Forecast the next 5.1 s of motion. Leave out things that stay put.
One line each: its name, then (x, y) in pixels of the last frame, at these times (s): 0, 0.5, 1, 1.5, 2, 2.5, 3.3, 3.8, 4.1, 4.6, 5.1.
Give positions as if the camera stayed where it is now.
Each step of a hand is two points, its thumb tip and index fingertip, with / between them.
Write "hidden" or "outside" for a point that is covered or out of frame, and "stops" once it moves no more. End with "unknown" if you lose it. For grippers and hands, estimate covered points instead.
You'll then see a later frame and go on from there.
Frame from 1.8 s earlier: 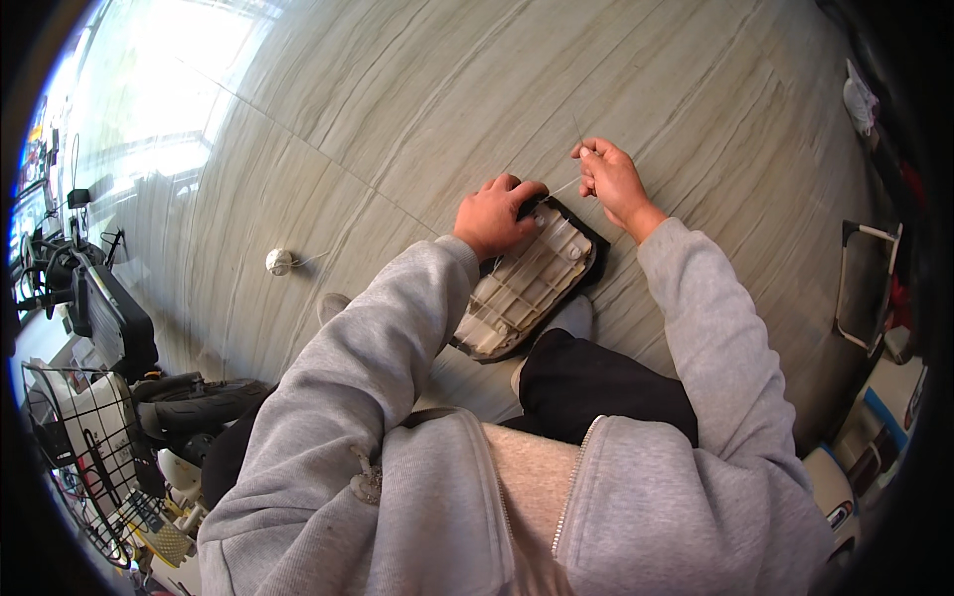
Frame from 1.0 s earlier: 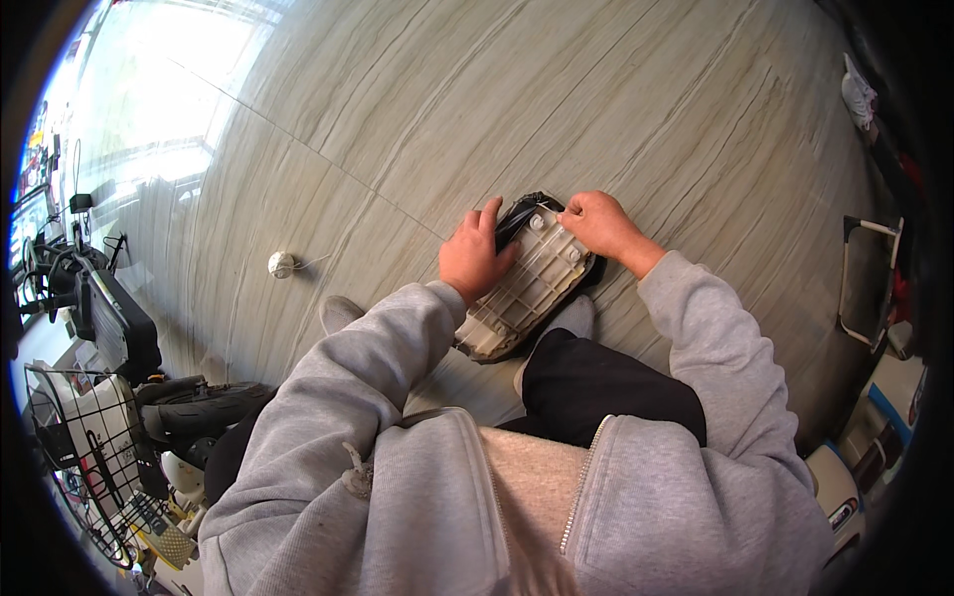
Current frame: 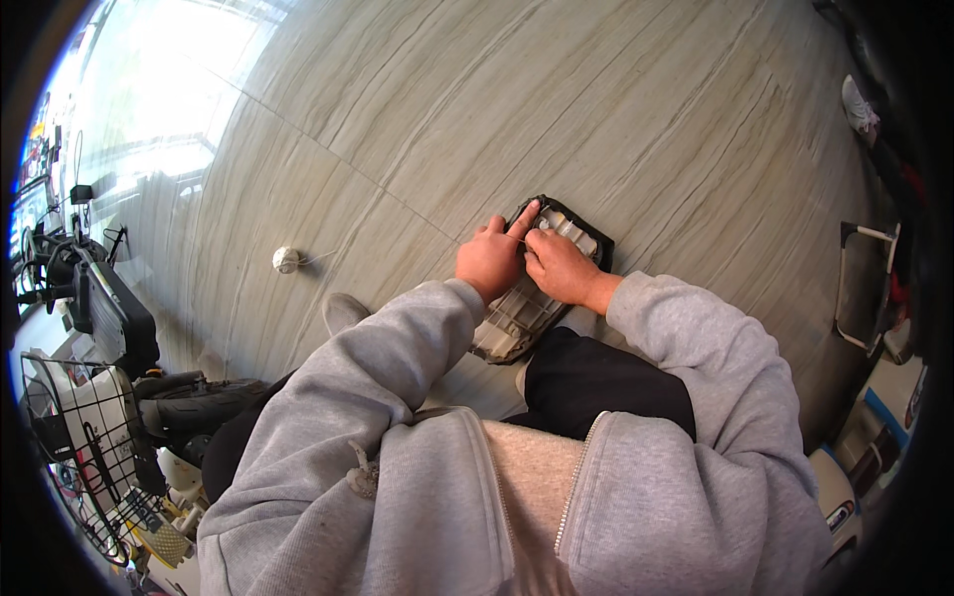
scooter seat with black vinyl cover: (535, 283) (533, 283) (523, 282) (521, 283) (501, 179) (547, 174) (520, 184) (480, 130) (507, 128) (425, 261) (431, 267)
left hand: (520, 251)/(533, 206) (518, 249)/(532, 206) (515, 251)/(509, 212) (490, 261)/(479, 253) (463, 176)/(449, 143) (560, 203)/(510, 147) (423, 124)/(485, 131) (338, 104)/(386, 83) (408, 112)/(431, 66) (428, 320)/(413, 194) (400, 307)/(404, 243)
right hand: (527, 256)/(533, 249) (526, 255)/(532, 250) (554, 222)/(552, 215) (568, 193)/(557, 192) (583, 134)/(573, 134) (533, 159)/(553, 147) (594, 163)/(557, 133) (532, 198)/(548, 143) (526, 187)/(539, 136) (489, 278)/(474, 242) (458, 287)/(435, 246)

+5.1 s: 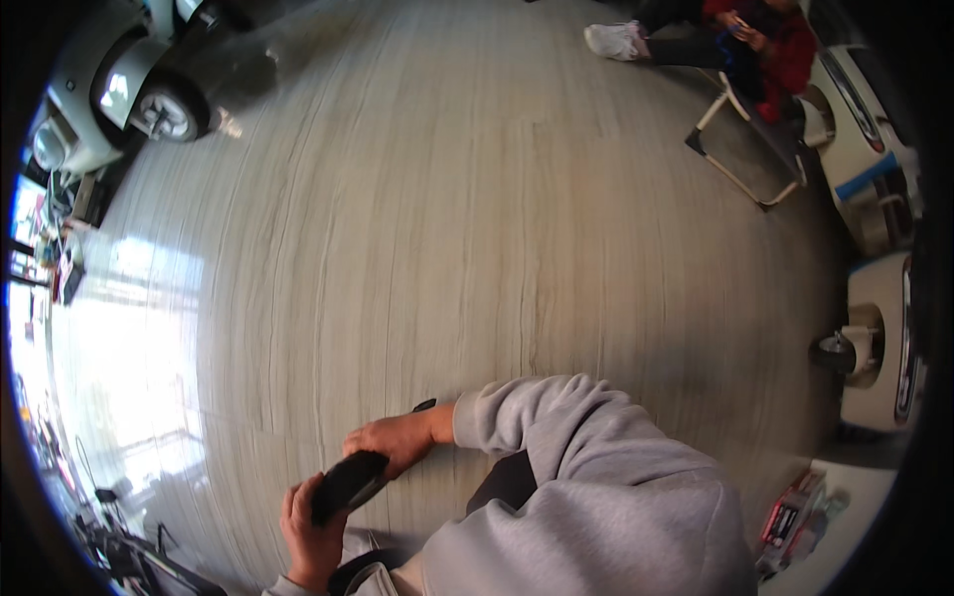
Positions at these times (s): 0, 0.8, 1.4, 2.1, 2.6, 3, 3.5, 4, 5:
scooter seat with black vinyl cover: (352, 480) (352, 481) (347, 488) (346, 479) (334, 481) (337, 485) (338, 484) (336, 485) (330, 470)
right hand: (383, 482)/(353, 465) (382, 489)/(344, 462) (370, 500)/(339, 479) (364, 484)/(347, 466) (353, 453)/(340, 449) (357, 453)/(347, 447) (362, 449)/(354, 447) (352, 459)/(338, 454) (345, 454)/(323, 425)

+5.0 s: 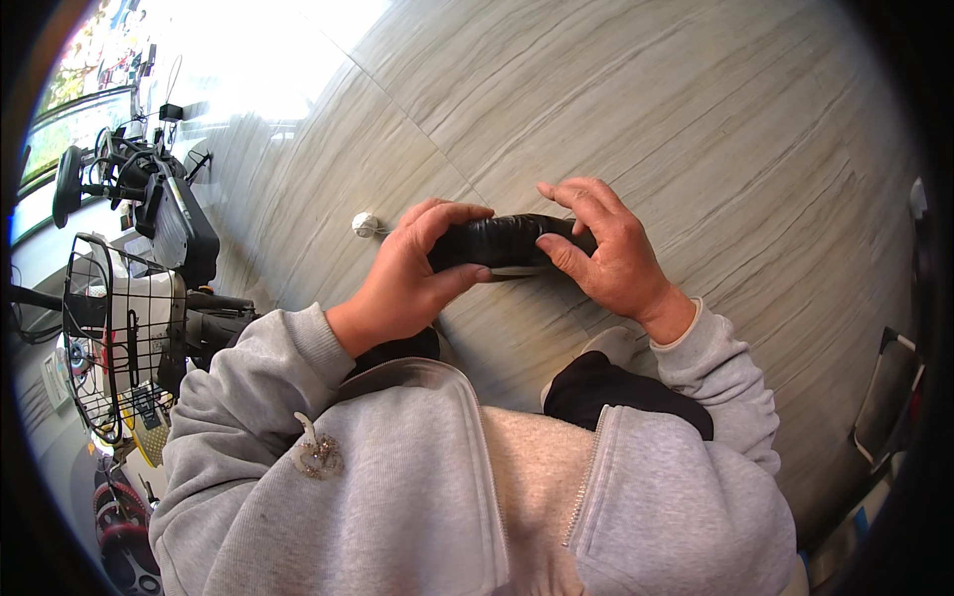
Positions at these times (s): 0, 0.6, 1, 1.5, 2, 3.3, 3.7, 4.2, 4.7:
scooter seat with black vinyl cover: (502, 244) (507, 266) (500, 266) (497, 199) (496, 216) (506, 225) (506, 227) (517, 224) (618, 185)
left hand: (484, 277)/(489, 213) (474, 299)/(495, 241) (467, 305)/(491, 261) (449, 268)/(483, 256) (453, 264)/(480, 229) (461, 293)/(496, 247) (459, 297)/(496, 250) (461, 295)/(502, 274) (530, 225)/(541, 189)
right hand: (540, 244)/(544, 192) (554, 209)/(549, 215) (552, 310)/(542, 273) (547, 291)/(559, 249) (537, 284)/(549, 250) (550, 275)/(547, 253) (544, 261)/(545, 258) (536, 271)/(541, 275) (579, 227)/(594, 231)

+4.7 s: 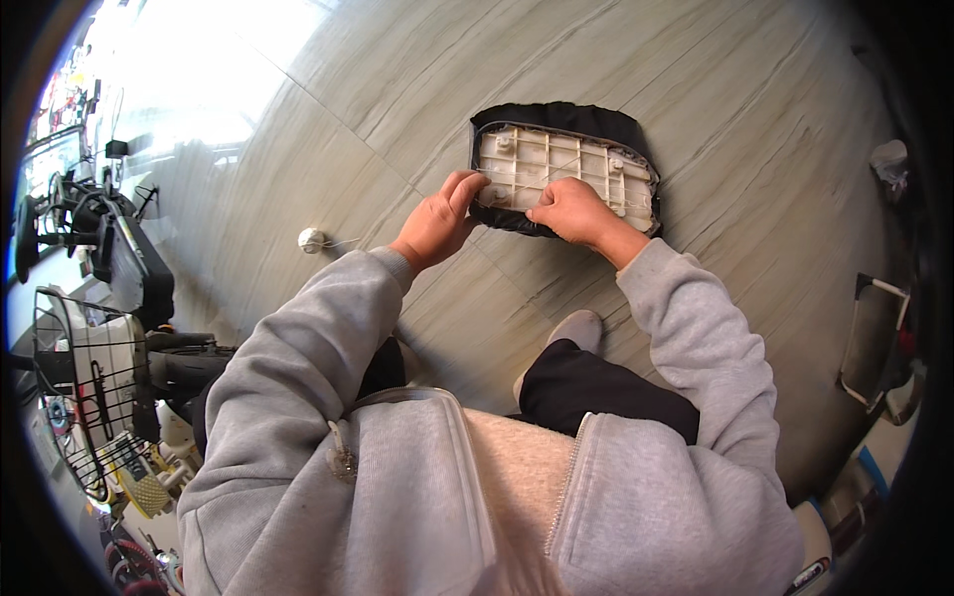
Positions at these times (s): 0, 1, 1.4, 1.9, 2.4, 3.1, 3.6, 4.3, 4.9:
scooter seat with black vinyl cover: (563, 168) (567, 147) stops
left hand: (477, 220)/(483, 182) (513, 209)/(504, 206) (508, 199)/(494, 196) (523, 193)/(504, 198) (519, 217)/(505, 190) (521, 239)/(532, 199) (512, 233)/(528, 199) (518, 217)/(533, 192) (528, 205)/(535, 198)
right hand: (528, 216)/(544, 218) (543, 203)/(554, 199) (538, 197)/(551, 196) (538, 196)/(552, 196) (537, 197)/(554, 198) (638, 228)/(656, 219) (668, 216)/(673, 214) (594, 217)/(610, 198) (602, 216)/(610, 212)

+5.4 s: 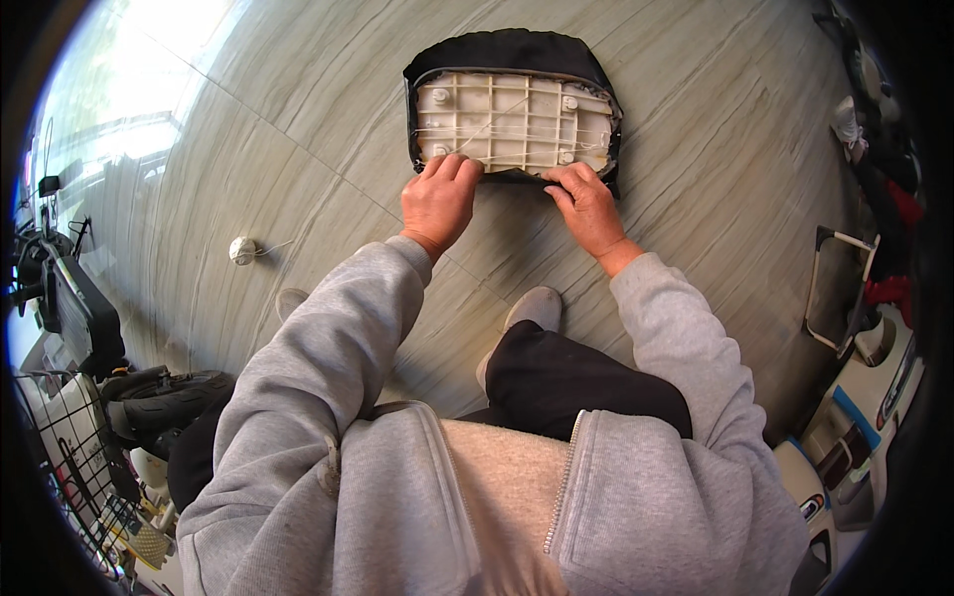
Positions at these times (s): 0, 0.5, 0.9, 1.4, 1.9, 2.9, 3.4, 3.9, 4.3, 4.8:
scooter seat with black vinyl cover: (513, 112) (512, 111) (512, 110) (513, 107) (516, 96) (495, 154) (487, 140) (480, 137) (482, 137) (488, 141)
left hand: (469, 176)/(475, 171) (474, 170)/(473, 168) (475, 183)/(484, 169) (486, 179)/(522, 162) (480, 163)/(517, 148) (450, 157)/(449, 111) (442, 125)/(429, 126) (415, 127)/(434, 143) (426, 131)/(433, 148) (435, 135)/(439, 153)
right hand: (549, 189)/(549, 174) (548, 171)/(557, 173) (543, 168)/(556, 174) (541, 166)/(556, 172) (553, 161)/(575, 147) (539, 164)/(529, 130) (598, 70)/(624, 47) (557, 130)/(526, 140) (547, 125)/(533, 127) (561, 115)/(558, 132)

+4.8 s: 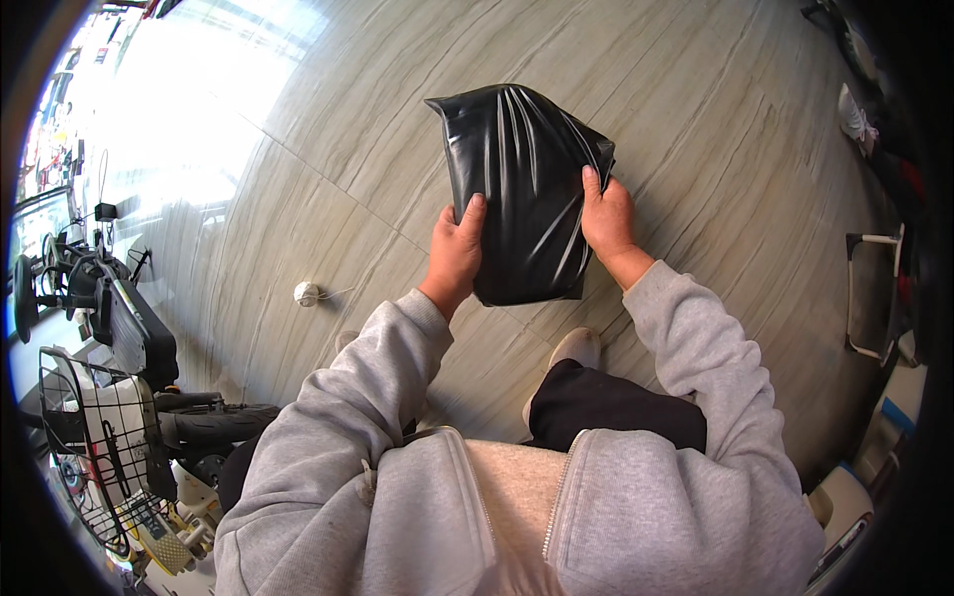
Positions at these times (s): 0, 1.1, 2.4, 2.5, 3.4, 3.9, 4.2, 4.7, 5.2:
scooter seat with black vinyl cover: (523, 197) (491, 180) (505, 173) (504, 173) (516, 200) (513, 185) (508, 191) (497, 205) (506, 223)
left hand: (476, 193)/(481, 210) (433, 179)/(458, 189) (456, 180)/(461, 182) (455, 181)/(462, 182) (436, 199)/(480, 203) (439, 199)/(467, 177) (425, 177)/(462, 171) (402, 167)/(457, 168) (422, 189)/(452, 181)
right hand: (583, 167)/(584, 183) (560, 172)/(549, 199) (575, 145)/(567, 158) (576, 143)/(568, 158) (570, 167)/(550, 186) (580, 155)/(555, 166) (572, 161)/(549, 171) (563, 172)/(538, 183) (579, 171)/(550, 178)

